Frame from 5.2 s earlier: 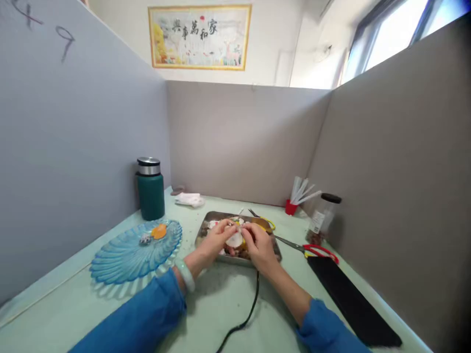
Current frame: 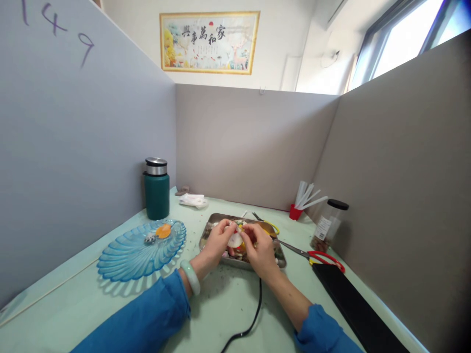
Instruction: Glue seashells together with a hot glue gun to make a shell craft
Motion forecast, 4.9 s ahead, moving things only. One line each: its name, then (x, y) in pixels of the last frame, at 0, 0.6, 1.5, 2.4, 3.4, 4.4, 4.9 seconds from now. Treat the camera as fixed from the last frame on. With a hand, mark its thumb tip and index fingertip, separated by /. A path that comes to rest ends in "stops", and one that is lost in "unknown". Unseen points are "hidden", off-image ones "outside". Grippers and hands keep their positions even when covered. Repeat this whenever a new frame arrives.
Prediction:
yellow hot glue gun: (246, 246) (246, 246) (246, 246) (246, 246) (252, 224) stops
round white seashell: (235, 239) (234, 240) (236, 238) (235, 237) (220, 226) (227, 228) (228, 228)
left hand: (239, 223)/(237, 229) (238, 223)/(238, 231) (241, 228)/(236, 228) (240, 225)/(237, 226) (221, 216)/(218, 216) (228, 217)/(224, 218) (230, 220)/(227, 219)
right hand: (244, 233)/(242, 230) (243, 231)/(240, 230) (245, 229)/(245, 233) (244, 231)/(243, 227) (254, 228)/(253, 227) (250, 231)/(251, 239) (248, 232)/(252, 235)

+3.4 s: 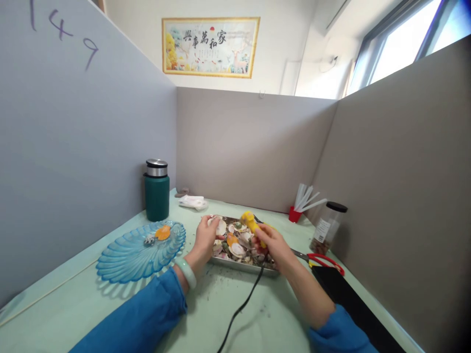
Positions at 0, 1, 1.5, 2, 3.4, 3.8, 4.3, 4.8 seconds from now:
round white seashell: (220, 227) (226, 230) (228, 230) (236, 235) (221, 228) stops
left hand: (221, 217)/(218, 218) (228, 219)/(224, 219) (230, 221)/(227, 220) (237, 227)/(238, 226) (222, 219)/(219, 219) stops
right hand: (254, 230)/(253, 229) (249, 233)/(251, 241) (248, 234)/(251, 237) (244, 239)/(246, 239) (247, 238)/(247, 237) (244, 240)/(245, 241) stops

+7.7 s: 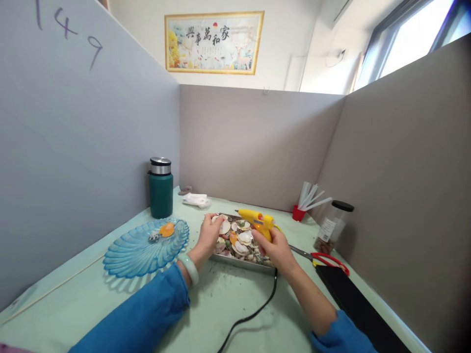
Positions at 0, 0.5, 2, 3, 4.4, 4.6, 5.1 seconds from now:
yellow hot glue gun: (258, 222) (251, 229) (249, 246) stops
round white seashell: (224, 227) (225, 228) (229, 228) (239, 241) stops
left hand: (223, 217)/(220, 217) (225, 218)/(222, 218) (231, 219)/(225, 219) (246, 232)/(244, 232) (242, 224)/(241, 233) stops
right hand: (252, 231)/(252, 235) (247, 239)/(249, 240) (251, 237)/(254, 237) (250, 234)/(250, 245) (249, 236)/(254, 249) stops

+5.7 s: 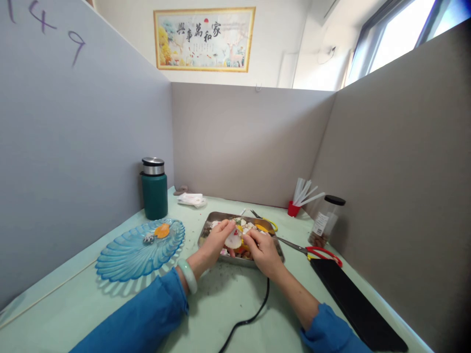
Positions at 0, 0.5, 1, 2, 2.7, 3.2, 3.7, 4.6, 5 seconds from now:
left hand: (238, 221)/(237, 231) (237, 221)/(237, 231) (238, 222)/(238, 232) (242, 232)/(239, 231) (243, 232)/(239, 231) (241, 227)/(240, 230) (244, 232)/(241, 233) (241, 231)/(238, 229) (235, 234)/(236, 231)
right hand: (245, 235)/(250, 247) (246, 235)/(250, 248) (245, 236)/(249, 248) (246, 233)/(252, 247) (247, 233)/(251, 247) (246, 235)/(245, 228) (245, 235)/(242, 233) (248, 230)/(246, 233) (248, 230)/(246, 233)

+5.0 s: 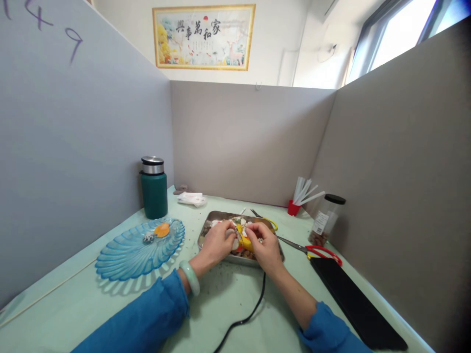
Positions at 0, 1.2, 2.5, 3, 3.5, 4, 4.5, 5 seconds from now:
round white seashell: (233, 242) (240, 248) (240, 248) (240, 248) (240, 248) (240, 248) (240, 248) (229, 226)
left hand: (235, 234)/(236, 230) (241, 232)/(240, 236) (241, 230)/(241, 235) (240, 229)/(241, 236) (241, 231)/(239, 238) (242, 233)/(239, 238) (237, 227)/(232, 238) (224, 220)/(222, 221)

